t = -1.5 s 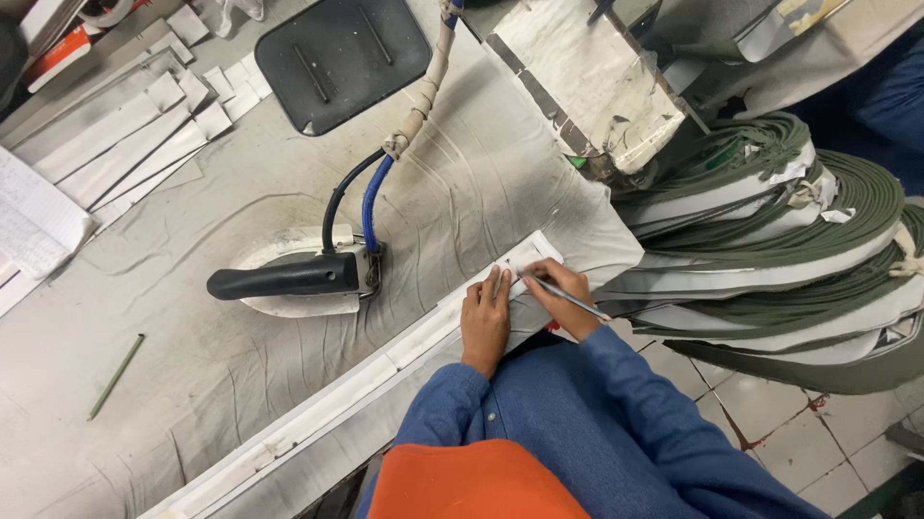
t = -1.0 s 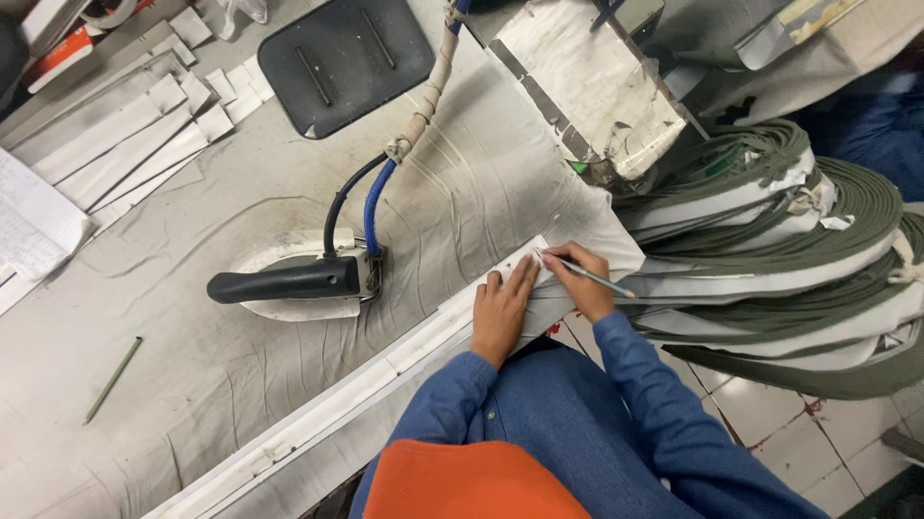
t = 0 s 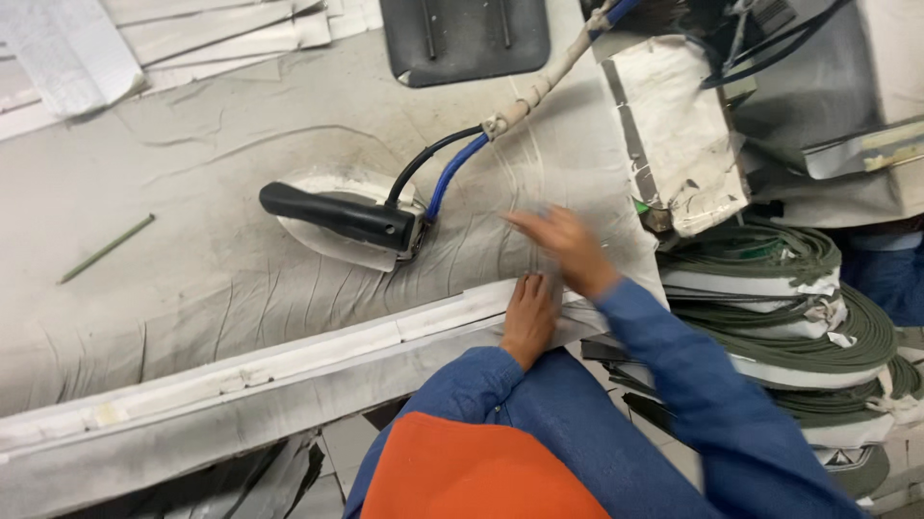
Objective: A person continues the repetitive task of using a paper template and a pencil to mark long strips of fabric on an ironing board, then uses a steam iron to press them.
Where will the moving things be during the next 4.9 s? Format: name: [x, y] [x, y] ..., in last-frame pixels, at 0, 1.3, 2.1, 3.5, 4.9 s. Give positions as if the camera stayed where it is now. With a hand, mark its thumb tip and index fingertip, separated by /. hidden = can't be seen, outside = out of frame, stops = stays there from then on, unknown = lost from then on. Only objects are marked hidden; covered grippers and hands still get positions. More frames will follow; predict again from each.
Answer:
steam iron with black handle: [346, 219] [613, 244] [490, 287] [103, 410] outside
light blue pencil: [554, 248] [630, 267] [502, 309] [156, 411] outside
left hand: [551, 302]/[552, 291] [523, 289]/[535, 278] [414, 347]/[417, 323] [151, 418]/[149, 401] outside
right hand: [527, 239]/[506, 229] [588, 284]/[591, 251] [468, 331]/[478, 298] [124, 439]/[155, 399] outside

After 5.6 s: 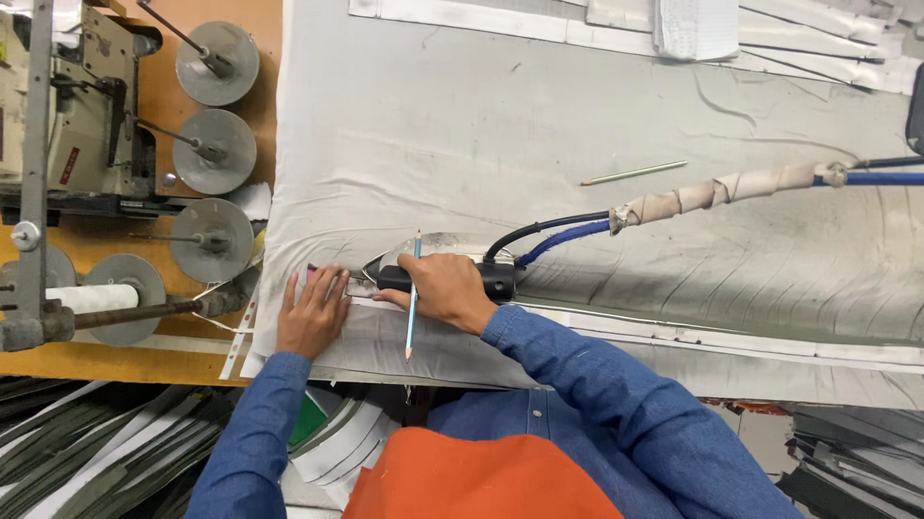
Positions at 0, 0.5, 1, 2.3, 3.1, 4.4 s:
steam iron with black handle: [436, 272] [377, 259] [595, 274] [850, 252] stops
light blue pencil: [413, 294] [327, 281] [597, 304] [400, 320] [518, 337] [831, 385]
left hand: [351, 303]/[349, 279] [322, 303]/[312, 286] [468, 377]/[477, 359] [354, 288]/[360, 288] [459, 320]/[470, 313] [736, 356]/[750, 343]
right hand: [381, 305]/[410, 283] [306, 286]/[330, 259] [565, 297]/[577, 276] [387, 327]/[388, 319] [508, 345]/[502, 332] [821, 385]/[805, 366]

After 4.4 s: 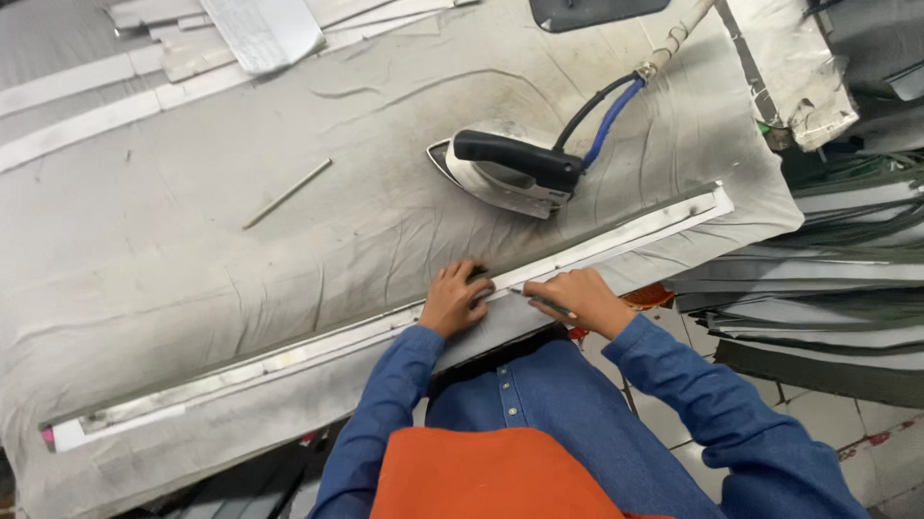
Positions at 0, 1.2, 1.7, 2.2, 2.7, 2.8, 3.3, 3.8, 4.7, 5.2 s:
light blue pencil: [549, 304] [683, 285] [487, 296] [460, 345] [366, 386] [395, 403] [422, 390] [377, 379] [687, 258] [707, 243]
long smudged paper template: [419, 316] [419, 316] [385, 352] [397, 268] stops
green and white fabric strip: [419, 324] [419, 324] [415, 314] [361, 394] [302, 436] hidden hidden hidden hidden hidden
green and white fabric strip: hidden hidden hidden hidden outside outside outside [279, 508] [436, 309] [476, 296]
left hand: [483, 311]/[489, 294] [485, 290]/[465, 281] [384, 373]/[364, 378] outside [263, 510]/[282, 511] [255, 504]/[277, 518] outside [337, 517]/[332, 506] [274, 375]/[257, 390] [314, 360]/[305, 368]
right hand: [536, 310]/[525, 296] [652, 297]/[651, 293] [474, 302]/[472, 295] [433, 375]/[436, 364] [350, 391]/[336, 390] [381, 393]/[364, 390] [410, 378]/[388, 374] [325, 398]/[318, 401] [674, 249]/[692, 233] [705, 218]/[716, 206]

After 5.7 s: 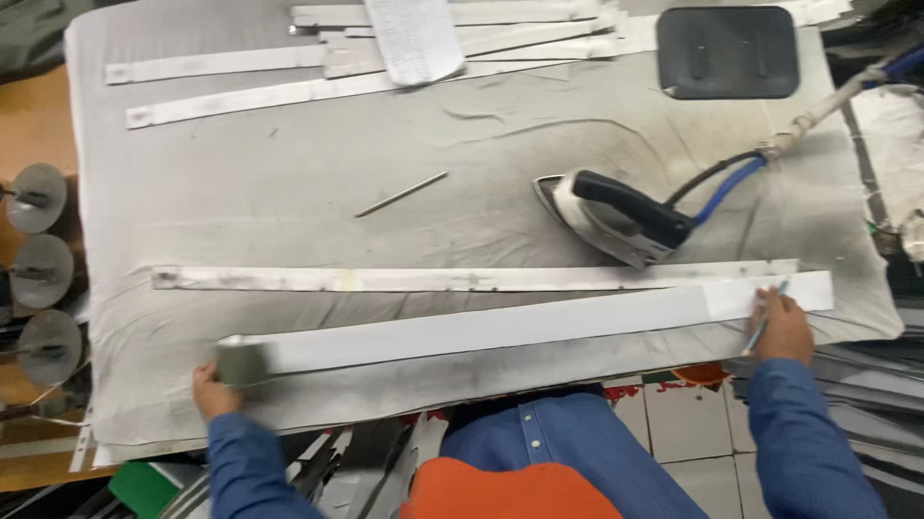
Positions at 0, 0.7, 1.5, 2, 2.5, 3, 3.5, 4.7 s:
steam iron with black handle: [614, 216] [614, 216] [614, 216] [614, 216] [594, 185] stops
light blue pencil: [764, 319] [350, 378] [497, 359] [599, 317] [633, 165] [637, 286] [627, 361] [746, 323]
long smudged paper template: [476, 278] [476, 278] [476, 278] [476, 278] [476, 278] [492, 274] [474, 342] [503, 331]
green and white fabric strip: [498, 327] [476, 337] [491, 324] [479, 329] [486, 329] stops
left hand: [242, 361]/[229, 368] [280, 395]/[284, 381] [224, 382]/[202, 367] [150, 385]/[122, 397] [368, 320]/[360, 301] [401, 307]/[394, 276] [379, 375]/[373, 347] [453, 361]/[472, 339]
right hand: [758, 321]/[760, 302] [297, 429]/[299, 402] [484, 354]/[467, 351] [574, 286]/[572, 278] [607, 164]/[626, 166] [630, 281]/[620, 275] [624, 347]/[605, 325] [740, 308]/[744, 294]

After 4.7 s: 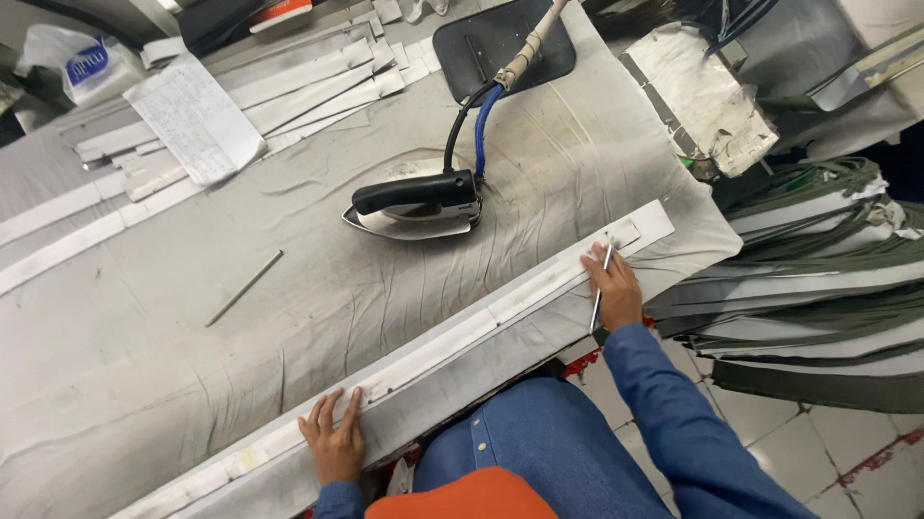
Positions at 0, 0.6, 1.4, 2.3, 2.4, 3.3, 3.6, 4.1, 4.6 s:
light blue pencil: [601, 285] [626, 271] [630, 263] [372, 386] [370, 384] [377, 380] [380, 379] [119, 453] outside
long smudged paper template: [393, 376] [404, 364] [386, 373] [355, 387] [352, 387] [362, 384] [360, 382] [376, 378] [376, 378]
green and white fabric strip: [393, 362] [393, 362] [393, 362] [370, 373] [364, 374] [328, 400] [321, 408] stops
left hand: [351, 426]/[359, 399] [367, 405]/[377, 380] [381, 398]/[383, 380] outside outside outside [144, 510]/outside [165, 500]/outside [152, 507]/outside
right hand: [591, 274]/[589, 260] [622, 264]/[610, 249] [623, 263]/[615, 247] [361, 390]/[349, 393] [361, 390]/[348, 393] [367, 384]/[352, 387] [371, 384]/[350, 385] [103, 496]/[119, 486] outside

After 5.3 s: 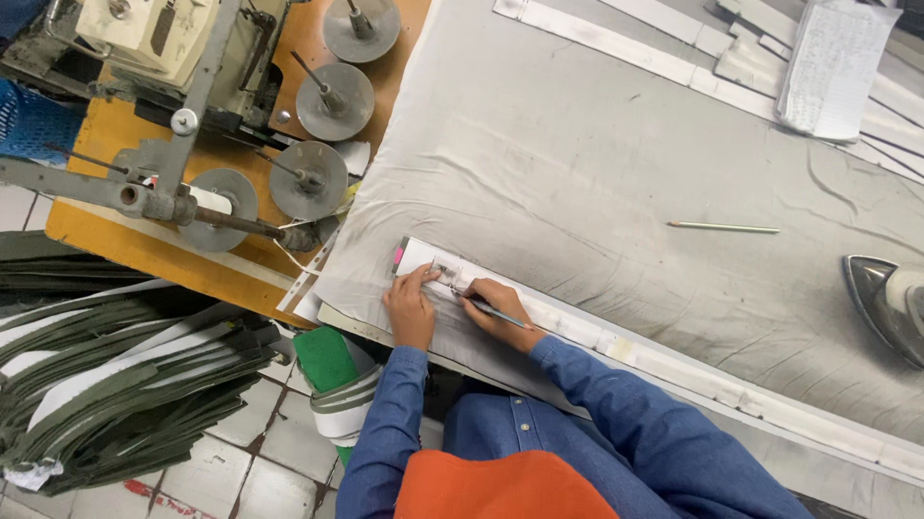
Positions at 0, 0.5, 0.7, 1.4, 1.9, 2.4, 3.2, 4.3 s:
light blue pencil: [494, 311] [643, 376] [642, 386] [760, 462] [803, 491] outside outside outside
left hand: [418, 301]/[430, 273] [568, 351]/[582, 335] [568, 348]/[584, 334] [578, 349]/[596, 338] [570, 349]/[589, 340] [746, 427]/[764, 422] [845, 462]/[869, 455] outside
right hand: [462, 309]/[465, 305] [604, 356]/[606, 354] [604, 364]/[607, 362] [723, 421]/[725, 422] [771, 444]/[770, 443] [898, 503]/[895, 503] outside outside

